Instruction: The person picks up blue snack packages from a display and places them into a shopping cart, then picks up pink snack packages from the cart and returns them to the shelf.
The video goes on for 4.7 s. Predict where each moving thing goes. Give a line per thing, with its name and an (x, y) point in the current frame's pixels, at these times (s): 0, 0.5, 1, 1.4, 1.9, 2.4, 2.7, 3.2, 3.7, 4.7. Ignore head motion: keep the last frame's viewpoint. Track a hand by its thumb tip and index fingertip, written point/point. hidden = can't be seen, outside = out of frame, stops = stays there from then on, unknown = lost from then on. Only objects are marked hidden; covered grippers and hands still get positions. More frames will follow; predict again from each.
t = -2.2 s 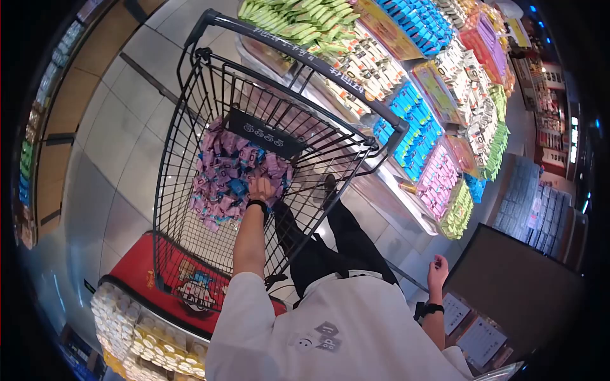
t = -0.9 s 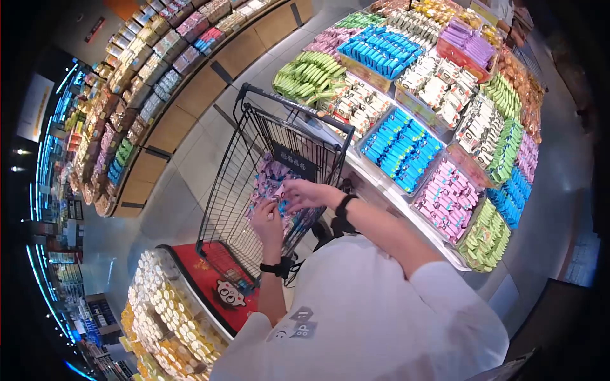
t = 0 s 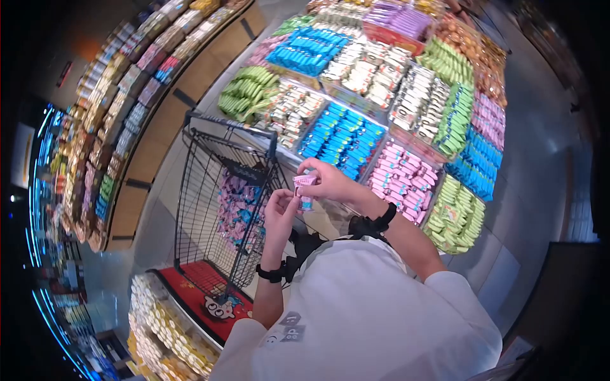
pink snack package: (305, 185) (366, 184) (381, 189) (395, 193) (397, 195) (403, 184) (385, 183) (376, 186) (376, 187) hidden
left hand: (297, 198)/(292, 191) (368, 196)/(362, 171) (378, 198)/(378, 180) (388, 194)/(395, 183) (373, 195)/(376, 195) (329, 216)/(331, 214) (313, 224)/(315, 223) (305, 234)/(306, 233) (303, 233)/(304, 231) (201, 212)/(199, 209)
right hand: (301, 191)/(300, 177) (379, 192)/(373, 171) (397, 204)/(392, 177) (405, 209)/(399, 187) (398, 202)/(402, 194) (398, 185)/(397, 183) (384, 187)/(387, 179) (375, 191)/(373, 185) (375, 190)/(372, 185) (361, 198)/(374, 182)

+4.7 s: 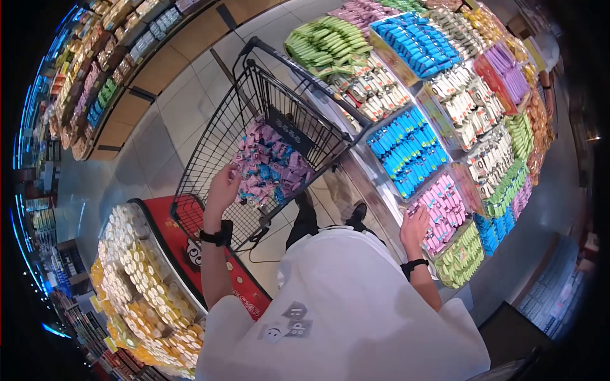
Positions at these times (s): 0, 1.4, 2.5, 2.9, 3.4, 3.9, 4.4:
pink snack package: hidden (285, 167) (417, 196) (432, 202) (432, 208) (427, 201) (422, 203)
left hand: (241, 175)/(236, 168) (289, 170)/(289, 169) (411, 205)/(411, 195) (428, 207)/(422, 201) (427, 218)/(428, 210) (404, 230)/(422, 218) (404, 232)/(420, 219)
right hand: (406, 214)/(423, 205) (407, 223)/(425, 209) (425, 218)/(426, 206) (432, 210)/(427, 210) (435, 201)/(429, 210) (428, 204)/(428, 203) (425, 208)/(424, 203)

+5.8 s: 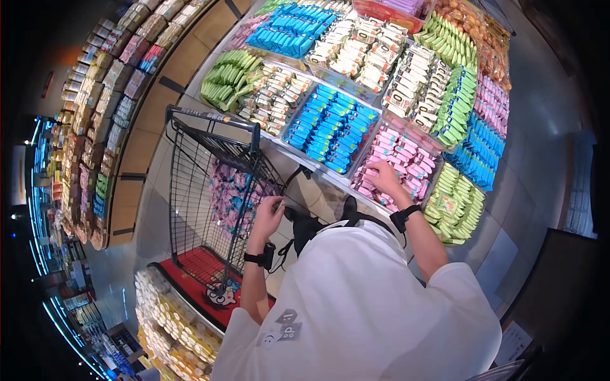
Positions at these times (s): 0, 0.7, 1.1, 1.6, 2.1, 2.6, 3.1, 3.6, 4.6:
pink snack package: hidden hidden hidden hidden (251, 199) (226, 194) (201, 186) (282, 176) (385, 165)
left hand: (282, 208)/(281, 199) (217, 219)/(215, 212) (188, 204)/(186, 199) (238, 192)/(237, 189) (253, 197)/(255, 196) (227, 193)/(229, 191) (207, 192)/(191, 177) (290, 188)/(275, 160) (313, 207)/(311, 196)
right hand: (365, 177)/(367, 168) (373, 170)/(377, 162) (331, 162)/(331, 157) (308, 182)/(307, 177) (306, 192)/(305, 189) (279, 170)/(277, 167) (248, 170)/(246, 167) (292, 193)/(289, 172) (383, 169)/(383, 164)

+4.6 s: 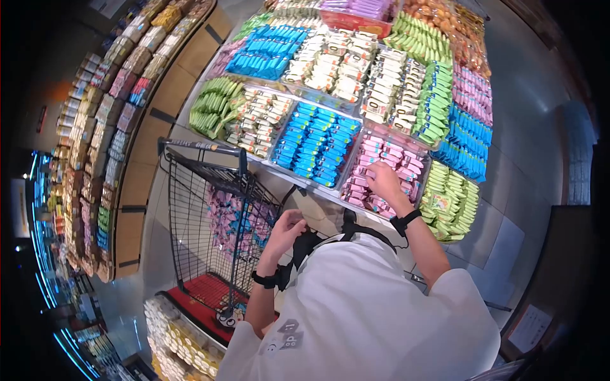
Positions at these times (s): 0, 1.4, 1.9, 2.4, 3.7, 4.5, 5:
pink snack package: hidden hidden hidden hidden (209, 220) (168, 225) (200, 199)
left hand: (304, 222)/(301, 213) (276, 239)/(276, 233) (225, 248)/(223, 242) (151, 222)/(149, 218) (215, 221)/(212, 218) (161, 231)/(162, 227) (194, 211)/(202, 212)
right hand: (369, 177)/(369, 172) (364, 171)/(364, 167) (317, 201)/(316, 196) (261, 216)/(263, 210) (260, 227)/(264, 221) (184, 228)/(167, 209) (200, 206)/(201, 197)

